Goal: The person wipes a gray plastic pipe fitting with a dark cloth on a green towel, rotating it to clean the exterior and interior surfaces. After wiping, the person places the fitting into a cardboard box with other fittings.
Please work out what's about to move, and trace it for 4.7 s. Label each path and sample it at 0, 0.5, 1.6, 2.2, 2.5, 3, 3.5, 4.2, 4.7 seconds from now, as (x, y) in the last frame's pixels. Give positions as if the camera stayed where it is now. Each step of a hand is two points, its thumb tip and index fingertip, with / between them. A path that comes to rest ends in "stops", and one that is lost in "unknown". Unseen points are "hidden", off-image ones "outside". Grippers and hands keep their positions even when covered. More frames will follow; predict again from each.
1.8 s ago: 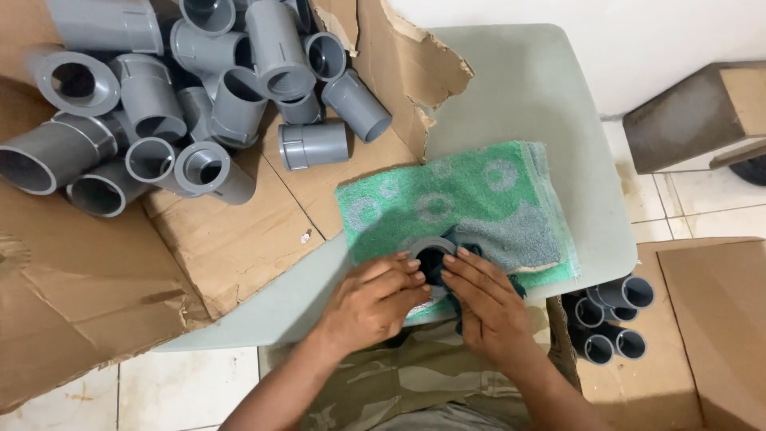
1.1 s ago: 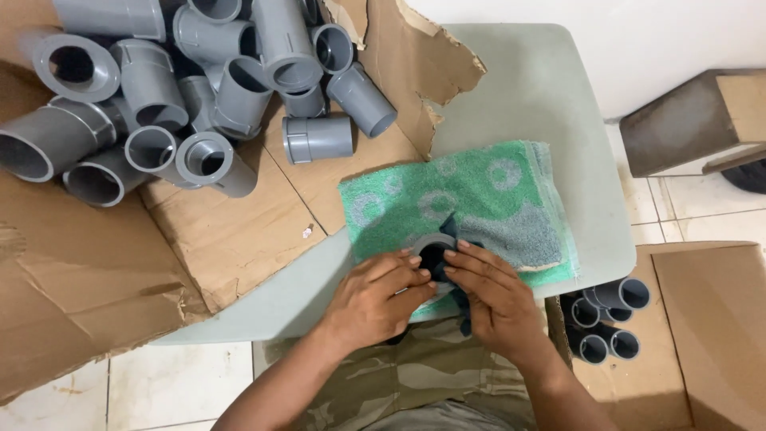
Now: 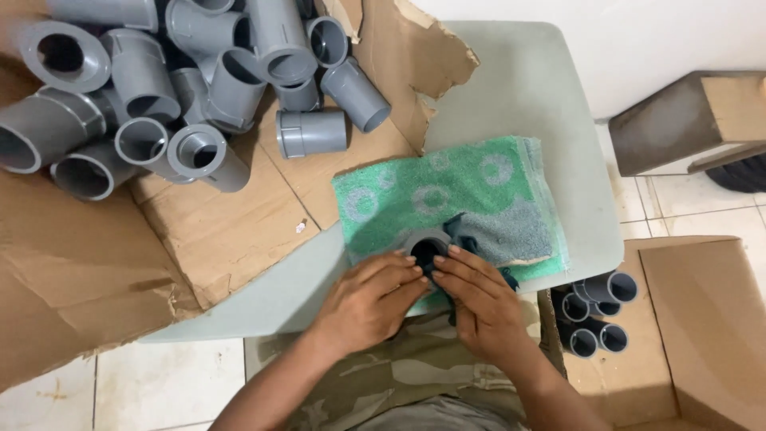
dark blue cloth: (464, 251) (464, 249) (453, 259) (461, 252) (449, 259) (459, 253) stops
left hand: (426, 290)/(426, 284) (419, 299)/(433, 288) (420, 289)/(422, 280) (425, 299)/(424, 287) (417, 283)/(416, 289) (409, 286)/(416, 288) (418, 293)/(429, 287) (423, 301)/(423, 294) (421, 294)/(430, 292)

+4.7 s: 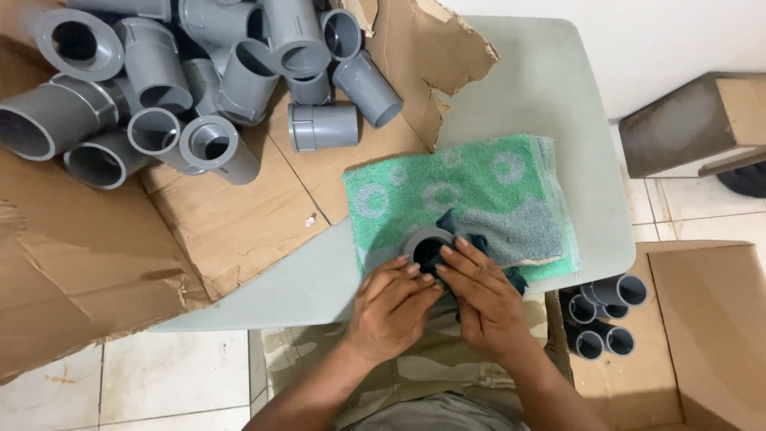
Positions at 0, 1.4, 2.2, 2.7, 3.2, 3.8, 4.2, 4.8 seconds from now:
gray plastic pipe fitting: (431, 251) (433, 255) (433, 239) (433, 256) (531, 279) (694, 340) (755, 384) (653, 346)
dark blue cloth: (474, 249) (486, 269) (474, 256) stops
left hand: (431, 290)/(439, 289) (434, 288)/(425, 267) (419, 296)/(391, 228) (422, 294)/(420, 261) (501, 307)/(518, 294) (658, 362)/(697, 342) (741, 397)/outside (617, 357)/(642, 351)
right hand: (461, 286)/(439, 268) (513, 262)/(507, 261) (462, 290)/(451, 275) (443, 279)/(446, 250) (540, 312)/(551, 294) (686, 380)/(699, 363) (731, 409)/(747, 398) (651, 358)/(655, 358)

